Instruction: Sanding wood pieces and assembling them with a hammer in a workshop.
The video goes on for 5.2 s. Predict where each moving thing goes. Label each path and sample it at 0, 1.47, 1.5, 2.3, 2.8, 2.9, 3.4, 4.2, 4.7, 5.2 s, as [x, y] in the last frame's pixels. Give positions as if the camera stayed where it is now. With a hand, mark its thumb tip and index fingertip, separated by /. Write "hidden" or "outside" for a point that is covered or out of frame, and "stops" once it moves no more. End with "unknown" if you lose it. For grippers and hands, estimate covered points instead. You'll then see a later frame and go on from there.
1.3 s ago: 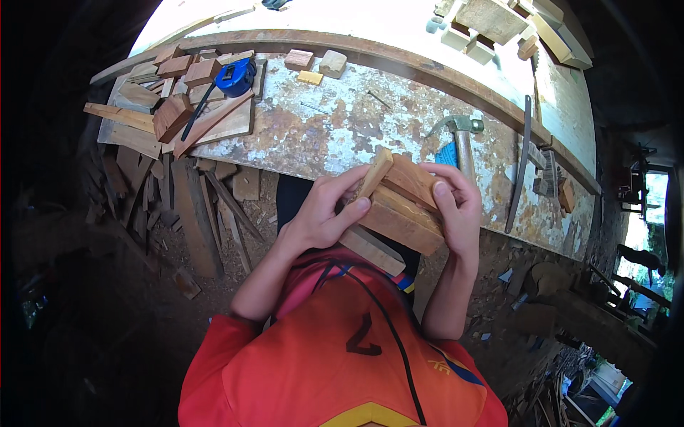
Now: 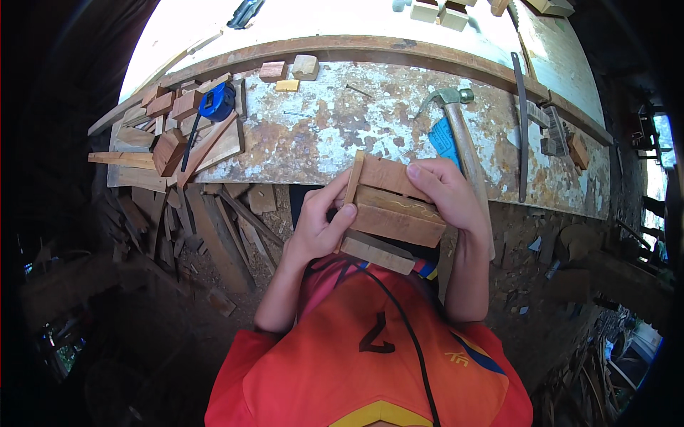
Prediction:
E-shaped wooden block assembly: [389, 217] [332, 127] [336, 124] [366, 124] [366, 124] [366, 124] [366, 124] [360, 115] stops
blue tape measure: [218, 101] [218, 101] [218, 101] [218, 101] [222, 102] [226, 111] [274, 166] [284, 168] [288, 168] [304, 153]
blue sandpaper piece: [442, 141] [442, 141] [442, 141] [458, 150] stops
claw hammer with wooden handle: [466, 155] [466, 155] [467, 151] [484, 144] [489, 148] stops
left hand: [355, 206]/[354, 160] [294, 134]/[309, 132] [297, 131]/[311, 131] [251, 112]/[224, 105] [232, 104]/[206, 93] [230, 112]/[210, 101] [239, 166]/[270, 145] [252, 166]/[279, 147] [257, 164]/[283, 146] [327, 153]/[299, 131]
right hand: [406, 166]/[411, 194] [466, 185]/[486, 155] [465, 187]/[485, 157] [476, 162]/[486, 142] [473, 161]/[486, 136] [472, 161]/[486, 137] [396, 176]/[388, 138] [382, 165]/[380, 143] [381, 174]/[388, 157] [377, 175]/[368, 146]

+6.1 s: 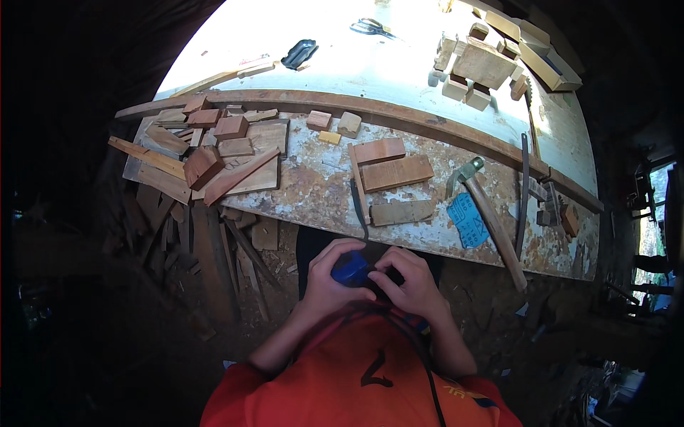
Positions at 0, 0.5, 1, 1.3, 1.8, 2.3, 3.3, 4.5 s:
blue tape measure: [351, 269] [338, 279] [309, 279] [311, 279] [292, 244] [288, 202] [289, 218] hidden
left hand: [379, 298]/[362, 246] [361, 298]/[345, 263] [324, 291]/[321, 266] [321, 292]/[327, 267] [277, 242]/[307, 227] [275, 191]/[294, 191] [268, 224]/[299, 200] unknown
right hand: [373, 276]/[382, 270] [378, 295]/[387, 289] [455, 214]/[448, 223] [450, 210]/[444, 218] [441, 208]/[442, 215] [437, 205]/[438, 210] [435, 210]/[436, 202] [438, 207]/[437, 199]

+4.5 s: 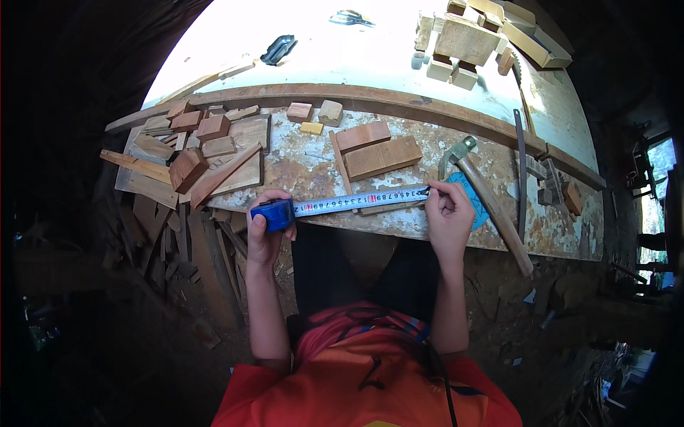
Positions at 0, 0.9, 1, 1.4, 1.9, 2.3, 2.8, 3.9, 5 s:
blue tape measure: hidden [274, 215] [275, 214] [267, 188] [270, 180] [269, 182] [269, 183] [268, 182] [266, 178]
right hand: [431, 192]/[430, 184] [433, 192]/[431, 182] [433, 192]/[431, 182] [449, 156]/[447, 147] [424, 143]/[422, 135] [425, 143]/[424, 137] [422, 145]/[422, 139] [419, 142]/[423, 144] [416, 137]/[420, 133]

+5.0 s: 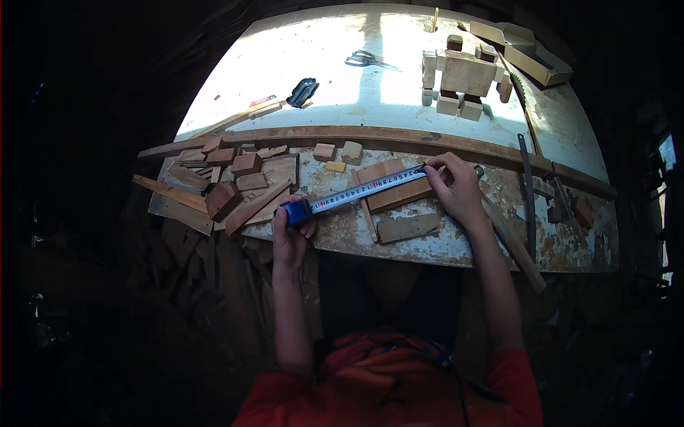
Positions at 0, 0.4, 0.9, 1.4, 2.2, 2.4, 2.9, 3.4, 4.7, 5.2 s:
blue tape measure: [296, 211] [299, 208] [297, 205] [284, 202] [279, 194] [281, 193] [282, 196] stops
left hand: [274, 208]/[298, 197] [280, 202]/[302, 196] [277, 198]/[301, 196] [266, 192]/[284, 197] [265, 181]/[281, 190] [268, 180]/[279, 191] [269, 183]/[282, 192] [269, 184]/[282, 193] [268, 186]/[283, 195] [267, 191]/[286, 194]
right hand: [428, 171]/[432, 167] [429, 169]/[431, 163] [425, 177]/[426, 156] [413, 191]/[413, 166] [412, 191]/[414, 168] [413, 192]/[413, 165] [412, 195]/[408, 166] stops

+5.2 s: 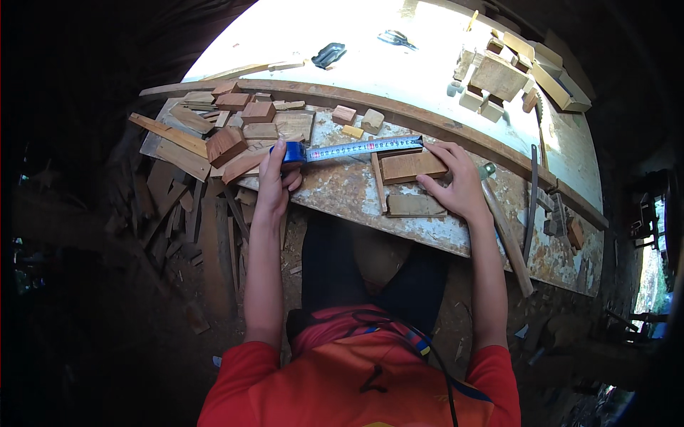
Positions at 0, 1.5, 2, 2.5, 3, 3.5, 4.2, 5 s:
blue tape measure: [291, 154] [303, 199] [345, 242] [311, 259] [347, 271] [342, 240] [325, 165] [322, 166]
blue sandpaper piece: [497, 233] [497, 233] [497, 233] [497, 233] [497, 233] [497, 233] [475, 219] [411, 171]
left hand: [278, 142]/[296, 150] [310, 211]/[301, 172] [373, 270]/[354, 218] [319, 284]/[318, 231] [353, 291]/[359, 236] [354, 254]/[349, 217] [330, 180]/[321, 155] [387, 218]/[387, 196]
right hand: [422, 178]/[428, 146] [419, 180]/[429, 157] [479, 167]/[451, 159] [477, 228]/[470, 231] [397, 279]/[400, 267] [498, 242]/[504, 236] [473, 245]/[478, 238] [385, 195]/[397, 170]

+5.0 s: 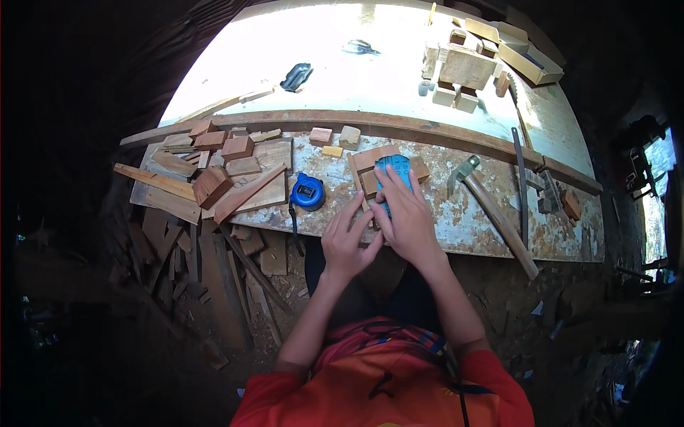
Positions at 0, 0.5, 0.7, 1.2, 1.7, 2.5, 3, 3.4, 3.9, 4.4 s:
blue sandpaper piece: [393, 179] [388, 177] [386, 174] [390, 167] [419, 159] [423, 153] [422, 151] [419, 170] [433, 191] [400, 203]
right hand: [372, 208]/[379, 182] [381, 225]/[380, 184] [389, 221]/[383, 189] [401, 204]/[384, 181] [405, 195]/[396, 169] [396, 191]/[389, 170] [401, 185]/[395, 163] [399, 206]/[394, 185] [413, 223]/[406, 204] [399, 230]/[392, 213]

